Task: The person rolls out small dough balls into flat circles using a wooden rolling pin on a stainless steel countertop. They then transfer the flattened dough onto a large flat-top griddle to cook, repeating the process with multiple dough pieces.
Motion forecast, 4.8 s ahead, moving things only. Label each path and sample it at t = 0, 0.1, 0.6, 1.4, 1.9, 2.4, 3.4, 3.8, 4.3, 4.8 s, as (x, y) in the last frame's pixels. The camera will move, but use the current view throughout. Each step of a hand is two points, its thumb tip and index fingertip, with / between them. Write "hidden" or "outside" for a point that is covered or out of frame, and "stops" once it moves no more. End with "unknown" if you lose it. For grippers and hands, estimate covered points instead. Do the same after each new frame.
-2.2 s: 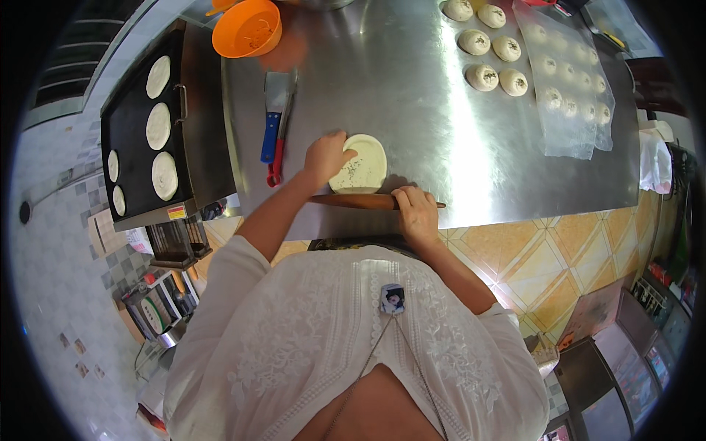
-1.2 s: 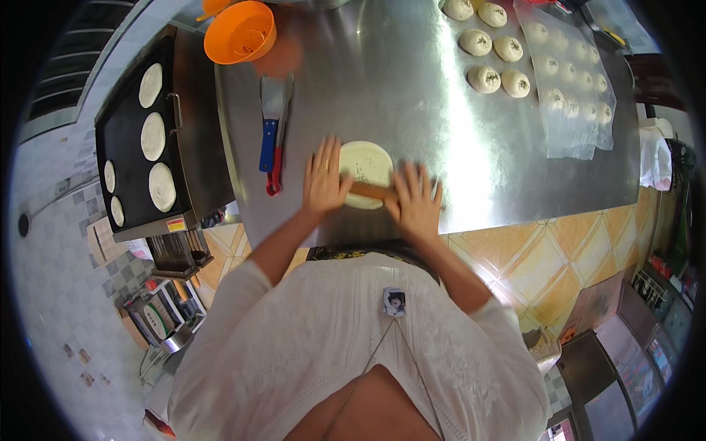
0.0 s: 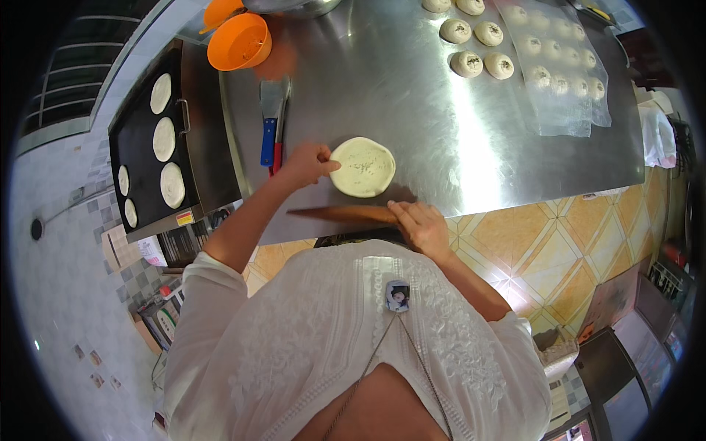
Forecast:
wooden rolling pin: (360, 214) (369, 197) (371, 188) (375, 177) (368, 187) (411, 115) (379, 125) stops
seeded dough piece: (362, 166) (366, 164) (366, 164) (366, 164) (366, 164) (365, 163) (215, 193) (132, 169) (124, 145) (123, 145)
left hand: (337, 163)/(331, 162) (336, 167)/(329, 154) (351, 169)/(341, 138) (355, 159)/(353, 125) (344, 180)/(344, 145) (352, 144)/(347, 134) (204, 184)/(204, 179) (132, 178)/(132, 177) (139, 164)/(134, 159) (133, 149)/(130, 145)
right hand: (403, 221)/(393, 201) (409, 210)/(402, 189) (384, 198)/(394, 169) (391, 191)/(409, 164) (389, 198)/(400, 174) (442, 139)/(444, 119) (224, 144)/(228, 158) (127, 141)/(133, 151) (130, 149)/(124, 139) (136, 136)/(133, 132)

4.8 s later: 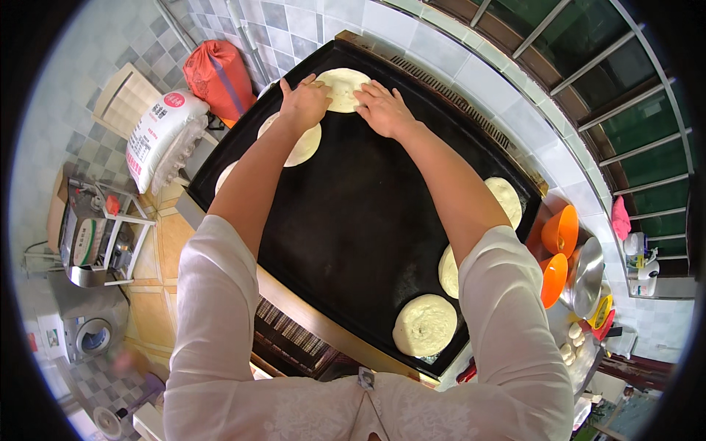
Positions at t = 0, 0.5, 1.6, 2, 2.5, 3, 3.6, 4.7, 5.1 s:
wooden rolling pin: (524, 387) (524, 387) (524, 387) (523, 378) (517, 387) (523, 382) (524, 380) (505, 382) (507, 378)
seeded dough piece: (554, 369) (554, 369) (554, 369) (554, 369) (546, 356) (494, 378) (493, 378) (499, 380) (499, 380)
left hand: (324, 101)/(325, 88) (292, 80)/(296, 72) (243, 119)/(243, 119) (533, 276)/(549, 268) (538, 361)/(549, 353) (484, 382)/(496, 369) (494, 386)/(507, 367) (502, 359)/(513, 339) (504, 356)/(515, 335)
right hand: (358, 108)/(355, 91) (384, 97)/(386, 83) (514, 333)/(514, 321) (510, 382)/(525, 375) (507, 389)/(518, 381) (514, 383)/(525, 376) (516, 383)/(527, 377) (508, 377)/(521, 367) (508, 371)/(525, 360)

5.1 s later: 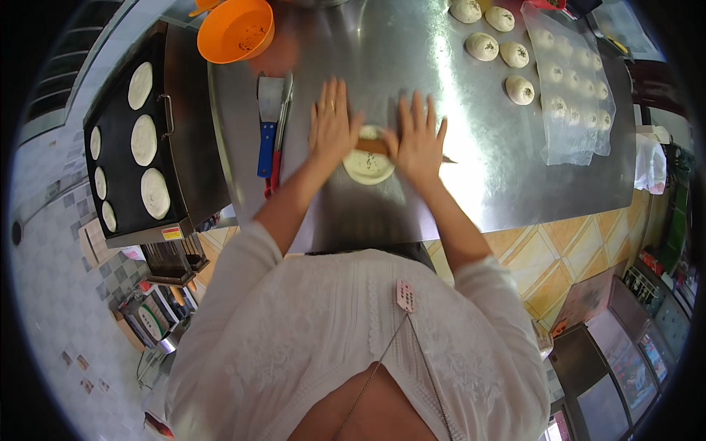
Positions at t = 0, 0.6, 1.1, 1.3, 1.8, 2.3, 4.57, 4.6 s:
wooden rolling pin: (381, 147) (389, 208) (371, 145) (370, 182) (378, 193) (375, 186) (376, 176) (375, 186)
seeded dough piece: (370, 157) (372, 162) (362, 162) (362, 162) (364, 159) (366, 180) stops
left hand: (358, 121)/(339, 89) (373, 150)/(358, 151) (340, 116)/(321, 90) (349, 156)/(331, 126) (359, 155)/(348, 138) (345, 158)/(326, 131) (347, 149)/(327, 118) (347, 167)/(328, 137)
right hand: (386, 134)/(406, 104) (404, 211)/(397, 190) (377, 126)/(395, 96) (378, 176)/(390, 144) (400, 196)/(395, 180) (390, 181)/(396, 155) (397, 167)/(415, 138) (395, 186)/(409, 157)

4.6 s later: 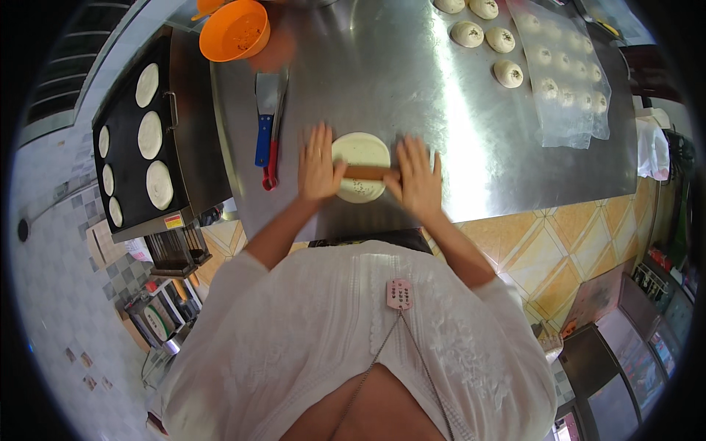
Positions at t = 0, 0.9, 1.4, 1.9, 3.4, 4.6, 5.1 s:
wooden rolling pin: (370, 173) (376, 205) (375, 193) (376, 183) (403, 108) stops
seeded dough piece: (360, 168) (360, 168) (360, 168) (360, 168) (364, 176) (154, 188) (167, 178)
flat dough round: (159, 185) (159, 185) (159, 185) (159, 185) (159, 185) (143, 185) (137, 193)
left hand: (343, 158)/(324, 128) (333, 170)/(324, 157) (351, 180)/(336, 147) (350, 165)/(339, 131) (348, 169)/(345, 163) (152, 182)/(143, 181) (170, 188)/(164, 181)
right hand: (391, 174)/(403, 145) (411, 215)/(406, 194) (393, 194)/(406, 165) (395, 181)/(411, 154) (385, 153)/(373, 133) (170, 196)/(147, 178) (181, 170)/(178, 167)

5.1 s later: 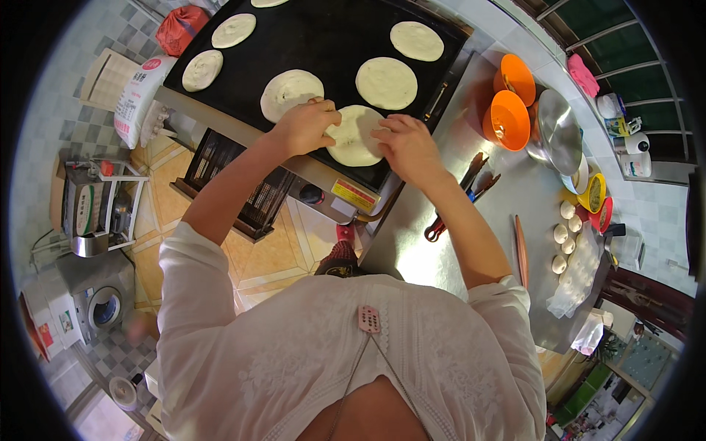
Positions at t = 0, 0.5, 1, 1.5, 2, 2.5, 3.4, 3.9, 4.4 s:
wooden rolling pin: (522, 254) (522, 254) (522, 254) (522, 254) (515, 249) (521, 266) (518, 257) (497, 266) (509, 243)
seeded dough piece: (560, 233) (560, 233) (560, 233) (560, 233) (560, 233) (554, 227) (498, 265) (517, 266) (517, 266)
left hand: (329, 140)/(331, 126) (329, 142)/(328, 133) (341, 149)/(337, 142) (323, 137)/(318, 133) (479, 188)/(479, 176) (540, 230)/(554, 221) (486, 252)/(493, 229) (484, 236)/(488, 211) (500, 214)/(502, 187)
right hand: (382, 150)/(375, 141) (373, 168)/(368, 157) (382, 158)/(381, 150) (380, 159)/(379, 147) (502, 257)/(519, 246) (506, 272)/(516, 264) (510, 267)/(521, 259) (498, 264)/(509, 252) (515, 232)/(530, 225)

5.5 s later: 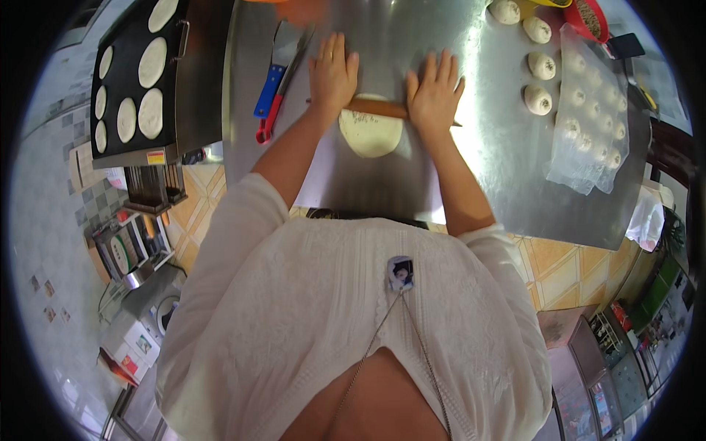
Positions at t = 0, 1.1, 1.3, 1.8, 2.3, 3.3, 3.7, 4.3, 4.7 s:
wooden rolling pin: (383, 109) (375, 189) (378, 158) (370, 142) (377, 170) (380, 121) (383, 117) (377, 164) (378, 181)
left hand: (357, 71)/(340, 46) (361, 127)/(346, 122) (341, 130)/(329, 112) (343, 113)/(320, 83) (350, 131)/(333, 103) (349, 109)/(333, 78) (356, 100)/(341, 66) (343, 151)/(335, 115) (366, 115)/(367, 100)
right hand: (399, 88)/(423, 64) (403, 195)/(397, 178) (390, 172)/(396, 148) (381, 149)/(391, 116) (404, 177)/(400, 164) (390, 132)/(406, 102) (398, 123)/(418, 95) (397, 179)/(400, 154) (405, 190)/(399, 175)

